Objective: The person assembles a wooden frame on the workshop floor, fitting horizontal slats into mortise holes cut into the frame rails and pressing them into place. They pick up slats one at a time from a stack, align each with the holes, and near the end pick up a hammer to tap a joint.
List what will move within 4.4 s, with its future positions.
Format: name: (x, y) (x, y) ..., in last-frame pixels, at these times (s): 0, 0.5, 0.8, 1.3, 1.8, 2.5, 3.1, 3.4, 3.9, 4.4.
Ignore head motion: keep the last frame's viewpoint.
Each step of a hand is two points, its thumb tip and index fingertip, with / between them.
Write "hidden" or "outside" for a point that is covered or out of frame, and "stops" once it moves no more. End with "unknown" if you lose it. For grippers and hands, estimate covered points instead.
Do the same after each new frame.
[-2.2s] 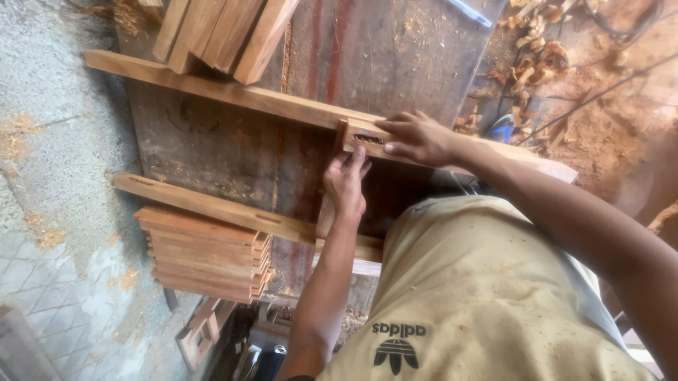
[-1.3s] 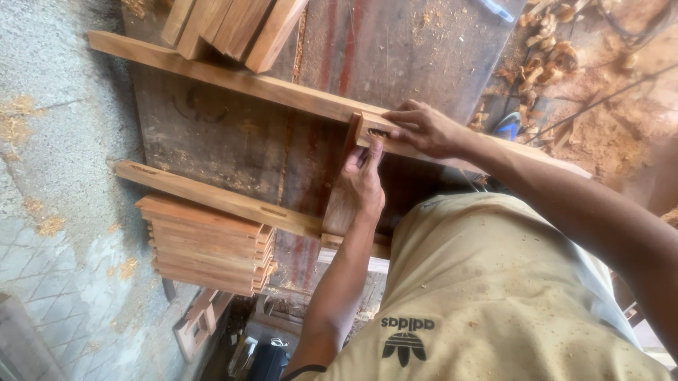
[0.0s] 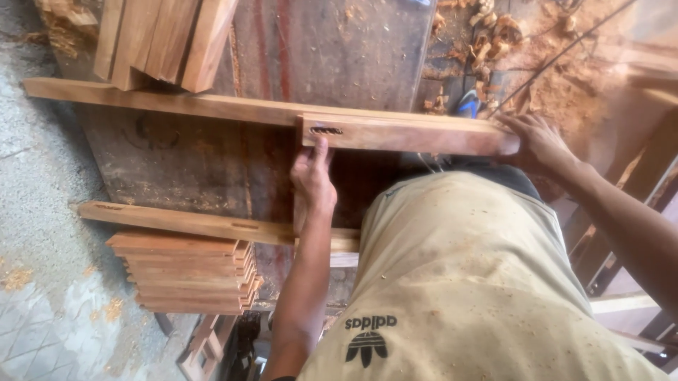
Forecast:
short wooden rail with dark mortise and reddish stain: (409, 134) (416, 135) (406, 133) (395, 135) (396, 132) (400, 132) (405, 130) (397, 130) (408, 133) (413, 134)
left hand: (320, 140)/(319, 139) (321, 137)/(316, 140) (318, 140)/(302, 146) (316, 140)/(303, 144) (318, 139)/(304, 143) (325, 142)/(300, 150) (441, 160)/(434, 160) (478, 146)/(462, 145) (511, 138)/(494, 140) (516, 141)/(499, 142)
right hand: (490, 164)/(492, 115) (512, 167)/(525, 111) (508, 177)/(509, 126) (496, 166)/(488, 126) (499, 162)/(489, 127) (498, 160)/(487, 121) (499, 158)/(485, 123) (502, 149)/(485, 126) (508, 142)/(490, 127) (515, 144)/(494, 127)

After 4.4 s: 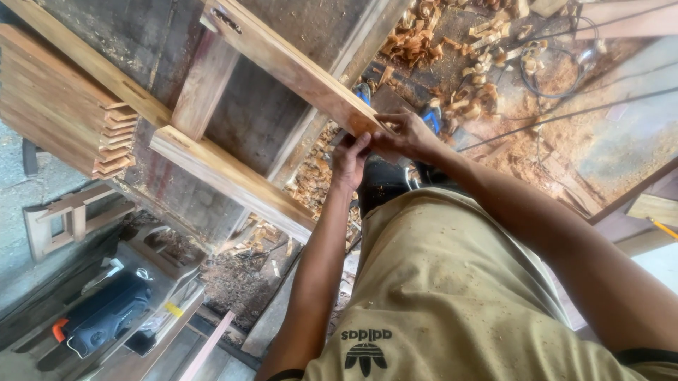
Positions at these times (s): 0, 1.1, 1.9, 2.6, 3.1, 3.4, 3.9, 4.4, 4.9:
short pale wooden rail: (238, 185) (238, 185) (238, 185) (238, 185) (238, 185) (238, 185) (245, 171) (252, 163) (252, 167)
left hand: (370, 128)/(363, 126) (373, 130)/(366, 129) (370, 130)/(363, 130) (370, 131)/(363, 133) (375, 127)/(365, 125) (326, 166)/(318, 165) (280, 228)/(282, 224) (294, 229)/(298, 223) (287, 229)/(299, 226)
right hand: (374, 136)/(373, 118) (375, 140)/(375, 117) (373, 142)/(377, 122) (374, 140)/(377, 122) (378, 140)/(374, 123) (384, 125)/(388, 106) (292, 222)/(291, 205) (275, 225)/(286, 226) (272, 226)/(284, 229)

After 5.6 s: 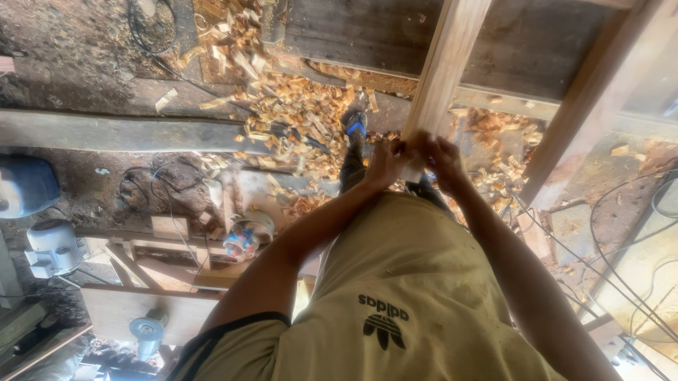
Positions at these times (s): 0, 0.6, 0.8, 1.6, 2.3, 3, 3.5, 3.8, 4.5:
short pale wooden rail: (445, 66) (451, 58) (453, 55) stops
left hand: (422, 151)/(413, 156) (430, 106)/(410, 92) (468, 11)/(439, 0) (473, 17)/(453, 39) outside outside outside stops
right hand: (427, 135)/(427, 153) (432, 129)/(432, 131) (458, 83)/(458, 69) outside/(459, 13) outside outside outside outside outside

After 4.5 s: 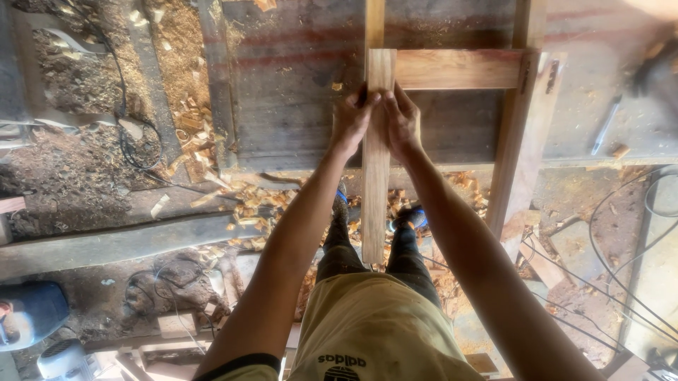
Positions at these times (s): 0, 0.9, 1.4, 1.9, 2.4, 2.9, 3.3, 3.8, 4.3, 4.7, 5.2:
short pale wooden rail: (377, 155) (375, 156) (374, 155) (374, 155) (372, 144) (373, 129) (371, 122) (372, 108) (372, 104) (370, 110) (372, 113)
left hand: (384, 94)/(376, 91) (379, 135)/(366, 129) (366, 222)/(358, 224) (351, 145)/(339, 137) (381, 87)/(365, 84) (383, 84)/(366, 89) stops
right hand: (374, 85)/(380, 69) (399, 89)/(400, 77) (404, 179)/(407, 170) (410, 111)/(414, 94) (382, 79)/(388, 67) (383, 87)/(388, 74) (385, 91)/(389, 81) (379, 82)/(385, 70) (378, 78)/(386, 65) (384, 91)/(391, 78) (386, 92)/(390, 75)

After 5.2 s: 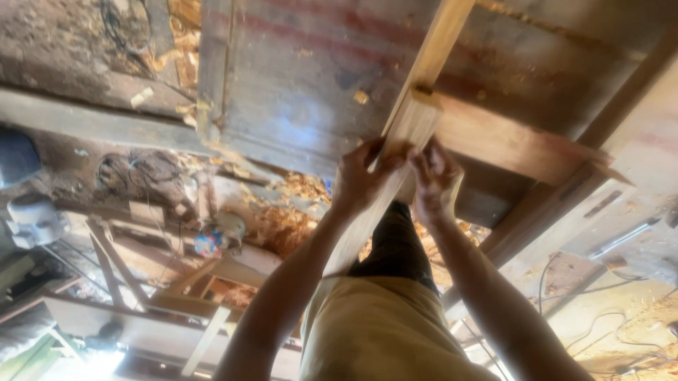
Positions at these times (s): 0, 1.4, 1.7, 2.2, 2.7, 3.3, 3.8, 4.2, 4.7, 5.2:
short pale wooden rail: (379, 185) (363, 208) (361, 211) (364, 201) stops
wide reddish wooden slat: outside outside outside outside outside outside outside outside (422, 284) (504, 199)
left hand: (407, 157)/(389, 138) (342, 275)/(334, 245) (343, 276)/(333, 246) (288, 242)/(280, 240) (262, 247)/(263, 248) (371, 320)/(371, 319) (395, 336)/(390, 326) (534, 354)/(523, 301) (468, 320)/(451, 297) (417, 215)/(404, 140)
right hand: (409, 151)/(423, 132) (341, 264)/(340, 258) (340, 266)/(339, 261) (371, 280)/(375, 270) (506, 312)/(493, 304) outside outside outside (448, 354)/(476, 345) (543, 271)/(612, 236)

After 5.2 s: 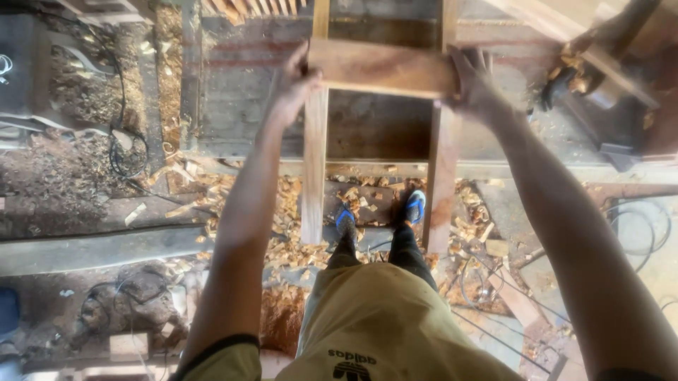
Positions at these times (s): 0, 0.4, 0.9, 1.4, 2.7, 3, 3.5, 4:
wide reddish wooden slat: (383, 69) (382, 61) (382, 65) (382, 67) (409, 70) (392, 49) (387, 65) (385, 69)
left hand: (327, 78)/(304, 43) (314, 59)/(312, 36) (305, 81)/(310, 43) (307, 78)/(312, 46) (312, 50)/(317, 60) (319, 41)/(325, 30) (320, 72)/(316, 59) (315, 80)/(317, 58)
right hand: (439, 108)/(446, 51) (428, 90)/(433, 45) (422, 94)/(431, 48) (423, 95)/(433, 45) (481, 71)/(467, 63) (453, 94)/(441, 40) (441, 94)/(437, 46) (437, 95)/(434, 49)

